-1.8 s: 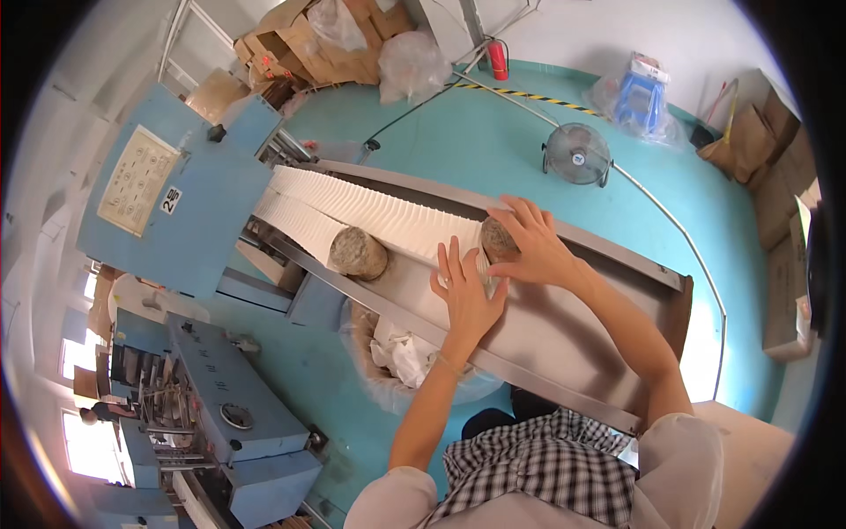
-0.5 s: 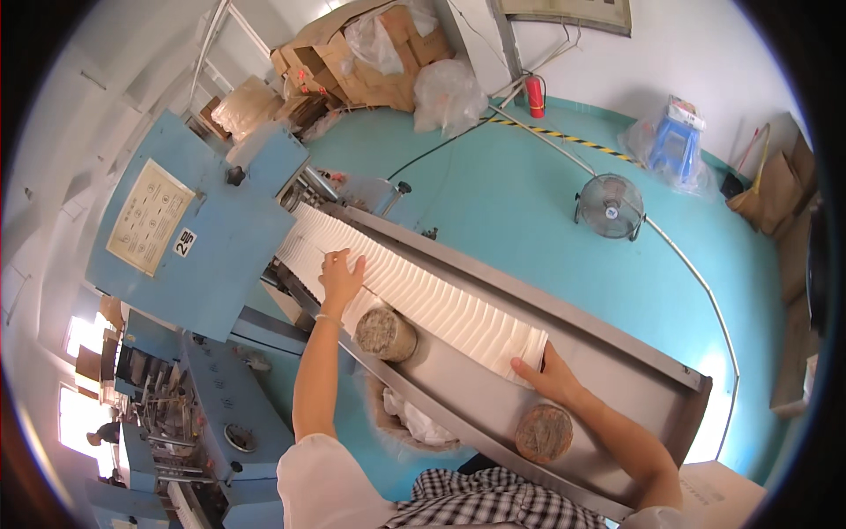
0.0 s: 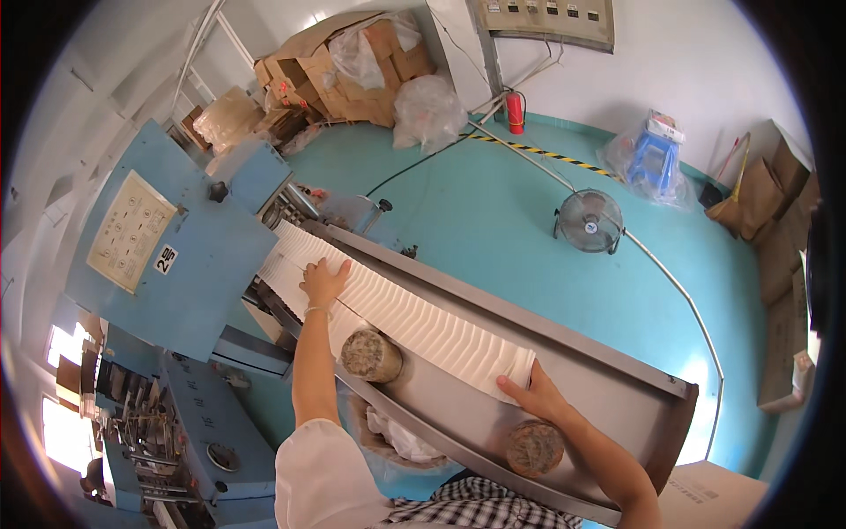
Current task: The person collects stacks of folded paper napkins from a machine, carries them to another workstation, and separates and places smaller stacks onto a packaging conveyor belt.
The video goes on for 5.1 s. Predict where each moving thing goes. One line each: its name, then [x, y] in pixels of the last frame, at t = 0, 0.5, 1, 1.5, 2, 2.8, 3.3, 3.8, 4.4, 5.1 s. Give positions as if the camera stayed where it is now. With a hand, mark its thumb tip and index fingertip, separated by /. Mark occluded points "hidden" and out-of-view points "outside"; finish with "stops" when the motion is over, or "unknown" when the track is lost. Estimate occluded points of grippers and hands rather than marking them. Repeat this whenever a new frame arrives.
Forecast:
long row of folded white napkins: [430, 328] [434, 331] [542, 374] [564, 384] [559, 387] [617, 445] hidden hidden hidden hidden
left hand: [347, 263]/[324, 259] [358, 266]/[334, 267] [468, 317]/[430, 286] [491, 365]/[453, 328] [506, 385]/[498, 321] [518, 382]/[518, 335] unknown
right hand: [500, 380]/[516, 356] [504, 378]/[519, 353] [622, 404]/[641, 393] [633, 420]/[670, 404] [606, 421]/[651, 371] [637, 453]/[686, 428] unknown

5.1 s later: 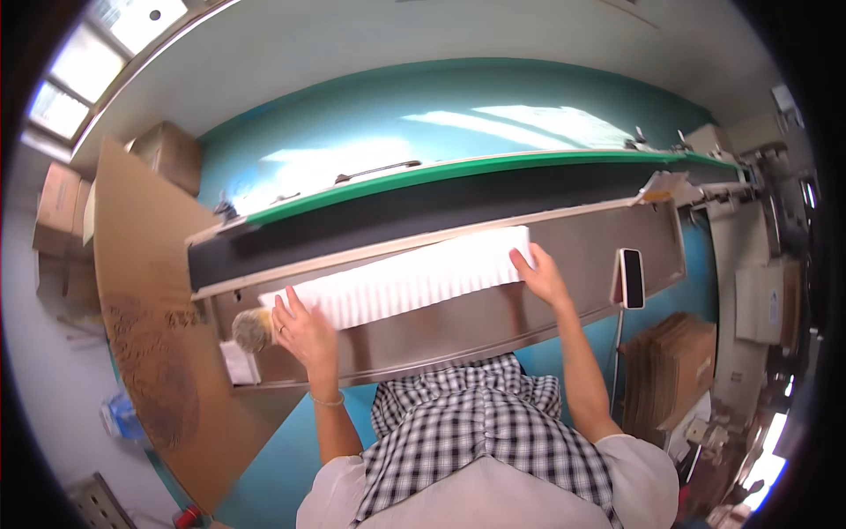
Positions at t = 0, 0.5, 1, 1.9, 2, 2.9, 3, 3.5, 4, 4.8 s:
long row of folded white napkins: [407, 280] [396, 285] [386, 282] [368, 291] [367, 292] [358, 294] [357, 294] [356, 294] [348, 299] [344, 300]
small white napkin stack: hidden [617, 200] [638, 177] [667, 143] stops
small white napkin stack: hidden hidden [551, 218] [558, 175] stops
small white napkin stack: hidden hidden hidden [493, 245] [501, 245] [569, 180] stops
small white napkin stack: hidden hidden hidden hidden hidden [556, 165] [650, 139] stops
small white napkin stack: hidden hidden hidden hidden hidden hidden hidden [527, 195] [608, 157] [608, 157]
small white napkin stack: hidden hidden hidden hidden hidden hidden hidden hidden [504, 221] [572, 156]
left hand: [322, 303]/[290, 285] [518, 269]/[515, 219] [505, 263]/[494, 231] [492, 269]/[487, 227] [489, 274]/[485, 227] [478, 275]/[469, 235] [478, 273]/[469, 233] [469, 280]/[460, 237] [462, 283]/[453, 239] [454, 281]/[443, 241]
right hand: [510, 255]/[518, 252] [514, 245]/[511, 253] [525, 231]/[520, 233] [499, 232]/[498, 231] [494, 246]/[493, 245] [508, 227]/[503, 229] [501, 220]/[497, 222] [500, 231]/[495, 233] [478, 260]/[477, 257] [489, 227]/[481, 230]

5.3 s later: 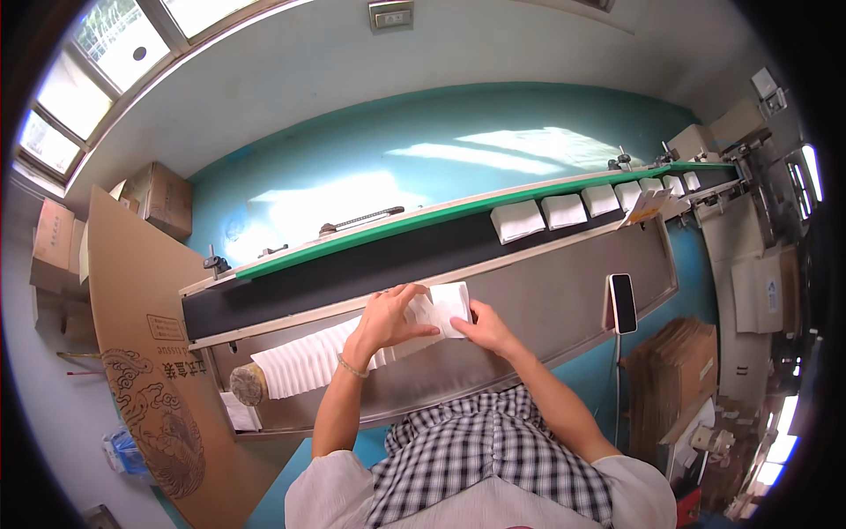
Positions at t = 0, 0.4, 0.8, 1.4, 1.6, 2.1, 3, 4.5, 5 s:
long row of folded white napkins: [330, 354] [331, 353] [330, 352] [324, 355] [319, 358] [319, 356] [318, 355] [311, 355] [308, 358]
small white napkin stack: [449, 307] [514, 229] [514, 229] [514, 229] [514, 229] [514, 229] [514, 229] hidden hidden
small white napkin stack: hidden [429, 308] [437, 308] [502, 227] [502, 227] [502, 227] [502, 227] hidden hidden
small white napkin stack: hidden hidden hidden [424, 308] [433, 315] [486, 234] [486, 234] [486, 234] hidden
small white napkin stack: hidden hidden hidden hidden hidden [390, 330] [604, 219] stops
small white napkin stack: hidden hidden hidden hidden hidden hidden [375, 311] [548, 266] [548, 266]
small white napkin stack: hidden hidden hidden hidden hidden hidden hidden [358, 325] [400, 286]
left hand: [438, 333]/[424, 291] [435, 334]/[422, 291] [432, 334]/[419, 289] [423, 341]/[409, 293] [419, 340]/[404, 298] [412, 345]/[399, 299] [405, 343]/[390, 303] [386, 350]/[372, 310] [379, 354]/[368, 306]
right hand: [455, 310]/[454, 304] [431, 308]/[437, 299] [440, 312]/[438, 317] [423, 308]/[425, 302] [439, 309]/[437, 307] [423, 313]/[422, 312] [435, 286]/[431, 286] [407, 294]/[407, 289] [391, 318]/[390, 320]

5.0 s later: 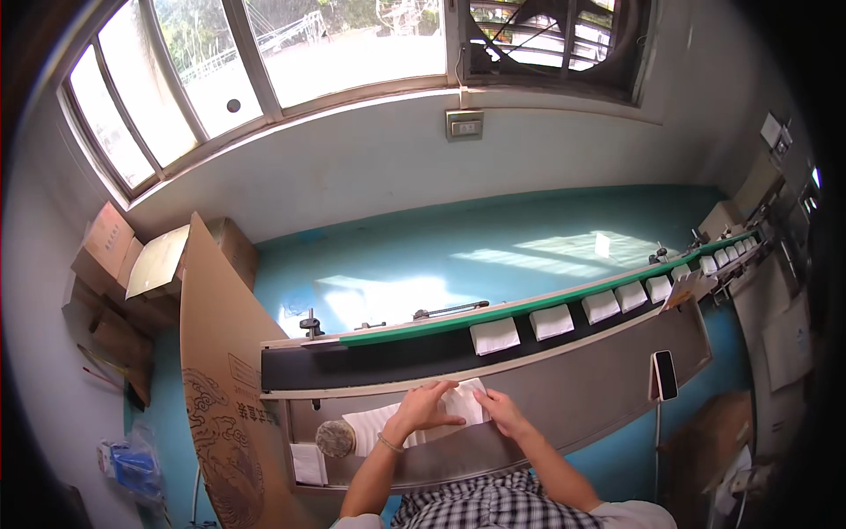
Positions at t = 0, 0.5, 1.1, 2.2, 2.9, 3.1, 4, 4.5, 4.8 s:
small white napkin stack: [472, 399] [467, 363] [602, 329] [602, 329] [602, 329] [602, 329] hidden hidden hidden
small white napkin stack: hidden hidden [462, 398] [620, 310] [620, 310] [620, 310] [620, 310] hidden hidden
small white napkin stack: hidden hidden hidden [420, 410] [429, 414] [463, 364] [521, 353] stops
left hand: [464, 423]/[456, 383] [463, 418]/[453, 385] [456, 421]/[446, 379] [444, 421]/[433, 380] [442, 419]/[431, 385] [442, 419]/[430, 385] [430, 426]/[421, 390] [427, 426]/[418, 384] [426, 425]/[417, 383]
right hand: [472, 395]/[468, 398] [468, 354]/[463, 355] [459, 391]/[457, 391] [443, 397]/[444, 404] [451, 401]/[451, 397] [479, 360]/[472, 364] [433, 389]/[437, 387] [425, 400]/[429, 395] [427, 398]/[429, 399]

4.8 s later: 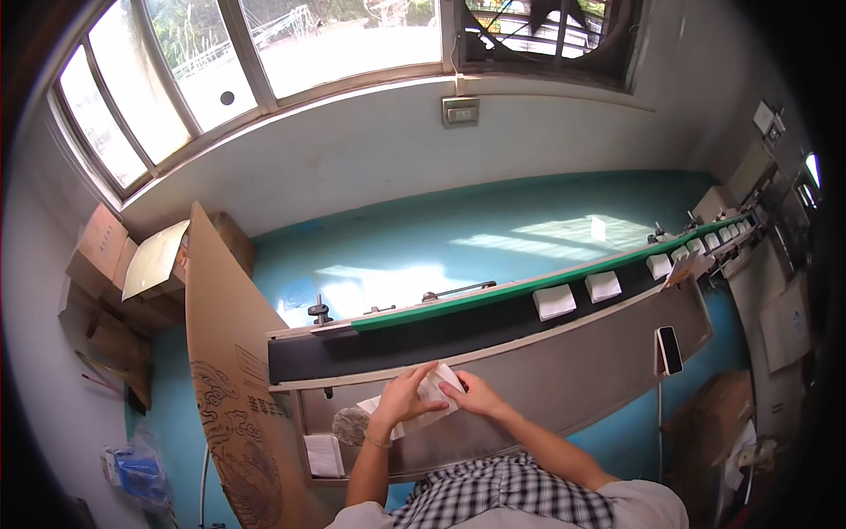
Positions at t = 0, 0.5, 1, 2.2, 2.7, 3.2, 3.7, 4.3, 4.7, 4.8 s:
long row of folded white napkins: [403, 403] [404, 402] [410, 403] [400, 404] [408, 406] [417, 407] [403, 403] [411, 399] [411, 408] [421, 410]
small white napkin stack: [448, 380] [450, 376] [489, 324] [629, 278] stops
small white napkin stack: hidden hidden hidden [509, 321] [539, 305] [598, 288] stops
small white napkin stack: hidden hidden hidden hidden hidden hidden [451, 372] [496, 319] stops
right hand: [445, 379]/[445, 381] [447, 378]/[447, 381] [474, 346]/[467, 354] [435, 389]/[438, 377] [511, 335]/[539, 318] [587, 300]/[610, 298] [425, 388]/[430, 378] [447, 380]/[449, 375] [438, 388]/[433, 391] [447, 388]/[441, 392]

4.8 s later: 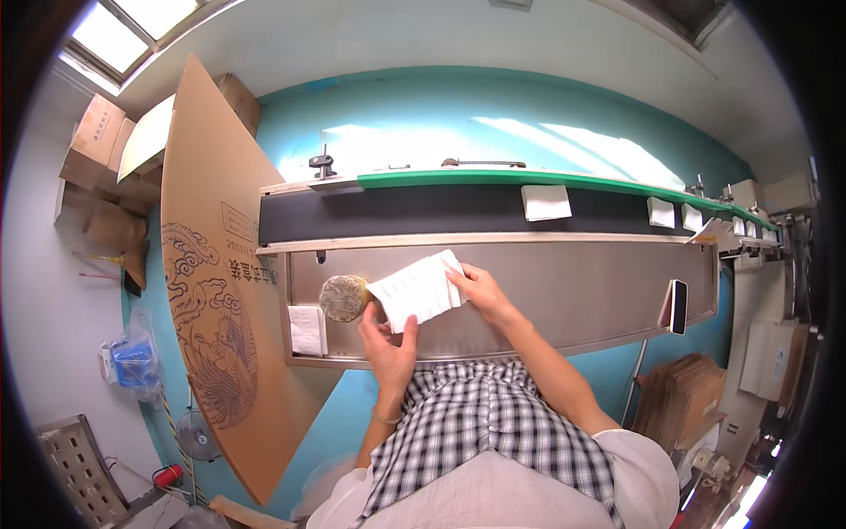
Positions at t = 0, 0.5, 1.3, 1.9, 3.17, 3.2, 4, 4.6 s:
long row of folded white napkins: [415, 288] [422, 289] [446, 282] [458, 275] [476, 265] [472, 264] [464, 265] [452, 268]
small white napkin stack: hidden [467, 279] [682, 211] [682, 211] [682, 211] [682, 211] hidden hidden
small white napkin stack: hidden hidden [516, 290] [696, 206] stops
small white napkin stack: hidden hidden hidden [484, 277] [588, 203] stops
small white napkin stack: hidden hidden hidden hidden [501, 264] [495, 264] [552, 202] [552, 202]
left hand: [416, 320]/[377, 303] [454, 311]/[413, 264] [472, 297]/[428, 255] [474, 292]/[434, 254] [484, 281]/[445, 245] [483, 282]/[445, 248] [470, 281]/[442, 254] [465, 283]/[434, 251]
right hand: [447, 268]/[439, 271] [472, 273]/[470, 266] [480, 282]/[476, 279] [472, 269]/[469, 266] [498, 259]/[506, 255] [488, 263]/[497, 258] [474, 264]/[479, 255] [469, 269]/[467, 265]

